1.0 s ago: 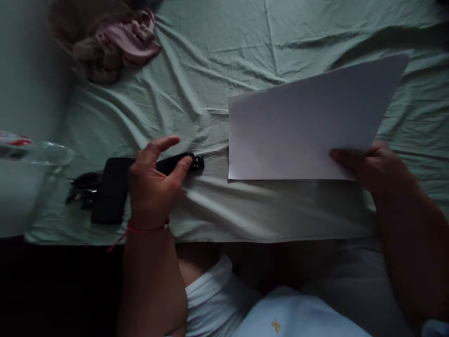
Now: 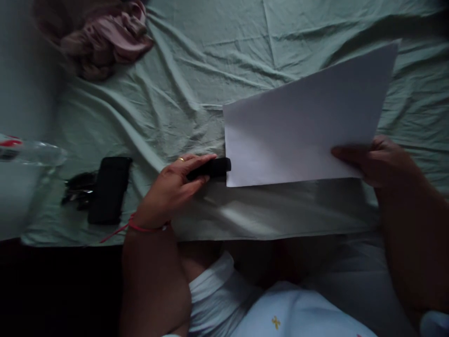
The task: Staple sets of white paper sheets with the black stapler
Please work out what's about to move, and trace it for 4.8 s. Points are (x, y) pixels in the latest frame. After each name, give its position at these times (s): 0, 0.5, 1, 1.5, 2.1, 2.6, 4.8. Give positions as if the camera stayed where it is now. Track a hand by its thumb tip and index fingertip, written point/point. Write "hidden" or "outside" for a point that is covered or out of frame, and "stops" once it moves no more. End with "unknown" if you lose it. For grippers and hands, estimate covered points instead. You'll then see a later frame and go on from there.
black stapler: (206, 169) (207, 167) (214, 165) (215, 167) (209, 165) stops
left hand: (210, 176)/(219, 157) (198, 178)/(221, 155) (219, 140)/(222, 133) (224, 147)/(222, 131) (180, 140)/(177, 121) (128, 187)/(96, 182) (262, 157)/(266, 154)
right hand: (331, 152)/(336, 147) (326, 150)/(331, 146) (328, 150)/(334, 146) (326, 150)/(330, 151) (325, 152)/(332, 154) (327, 151)/(338, 158) unknown

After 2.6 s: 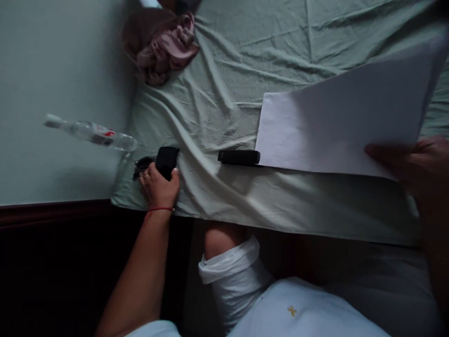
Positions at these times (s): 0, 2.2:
left hand: (174, 171)/(154, 165) (288, 153)/(293, 151)

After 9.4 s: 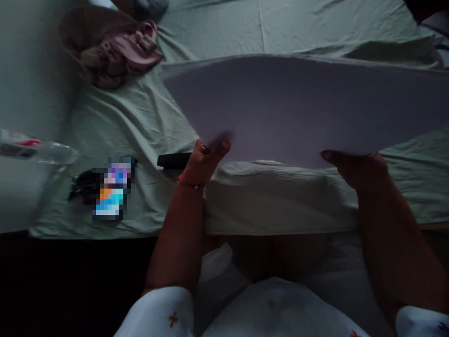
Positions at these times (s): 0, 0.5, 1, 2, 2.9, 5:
stack of white paper sheets: (288, 110) (285, 127) (290, 134) (298, 135) (299, 130) (303, 127)
black stapler: (177, 161) (177, 161) (177, 161) (207, 166) (214, 165) (204, 167)
left hand: (233, 139)/(228, 138) (237, 141)/(238, 140) (210, 147)/(214, 147) (219, 170)/(224, 153) (220, 143)/(222, 137) (262, 166)/(271, 151)
right hand: (319, 155)/(328, 136) (319, 148)/(323, 151) (315, 151)/(318, 154) (325, 154)/(332, 155) (322, 151)/(328, 151) (322, 149)/(330, 152)

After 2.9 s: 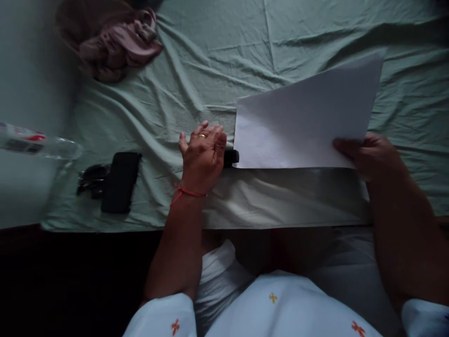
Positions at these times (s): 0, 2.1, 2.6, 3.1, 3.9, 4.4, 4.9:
stack of white paper sheets: (306, 122) (310, 118) (313, 114) (314, 109) (331, 112) (342, 97) (311, 124)
black stapler: (219, 158) (209, 159) (209, 155) (191, 147) stops
left hand: (225, 135)/(226, 130) (269, 158)/(278, 142) (195, 162)/(210, 146) (238, 141)/(231, 132) (260, 144)/(249, 156) (264, 144)/(250, 155) (246, 141)/(243, 146)
right hand: (331, 143)/(336, 144) (331, 141)/(338, 144) (334, 140)/(340, 142) (337, 138)/(343, 139) (361, 129)/(362, 133) (371, 118)/(378, 130) (354, 132)/(352, 133)

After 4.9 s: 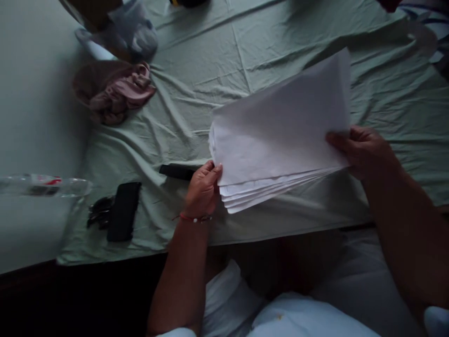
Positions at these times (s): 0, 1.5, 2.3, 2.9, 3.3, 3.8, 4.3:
stack of white paper sheets: (282, 136) (270, 132) (269, 124) (272, 109) (263, 140) (261, 134) (281, 133)
left hand: (225, 160)/(226, 163) (224, 172)/(217, 166) (222, 160)/(223, 155) (219, 162)/(212, 153) unknown
right hand: (324, 136)/(326, 136) (308, 149)/(318, 135) (310, 143)/(314, 145) (313, 142)/(319, 145) (307, 153)/(314, 143) (311, 144)/(313, 149) (314, 141)/(316, 143)

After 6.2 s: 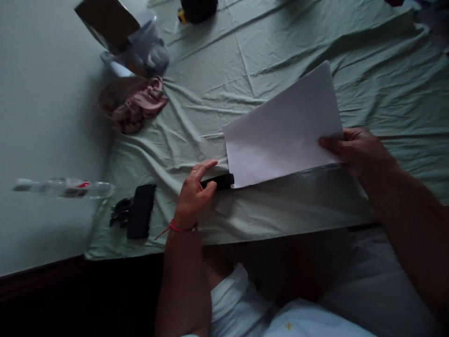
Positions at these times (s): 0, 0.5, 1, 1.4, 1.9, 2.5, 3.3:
stack of white paper sheets: (286, 131) (285, 131) (284, 130) (285, 128) (289, 120) (311, 100) (303, 102)
black stapler: (217, 183) (219, 182) (221, 184) (220, 183) (216, 180) (215, 170) (203, 173)
left hand: (216, 178)/(219, 161) (219, 164)/(217, 154) (226, 167)/(224, 157) (217, 165)/(213, 159) (206, 189)/(214, 176) (207, 179)/(213, 165) (192, 183)/(197, 165)
right hand: (317, 142)/(320, 140) (317, 141)/(318, 139) (315, 138)/(318, 139) (316, 136)/(318, 136) (320, 132)/(323, 132) (335, 124)/(345, 124) (333, 125)/(340, 120)

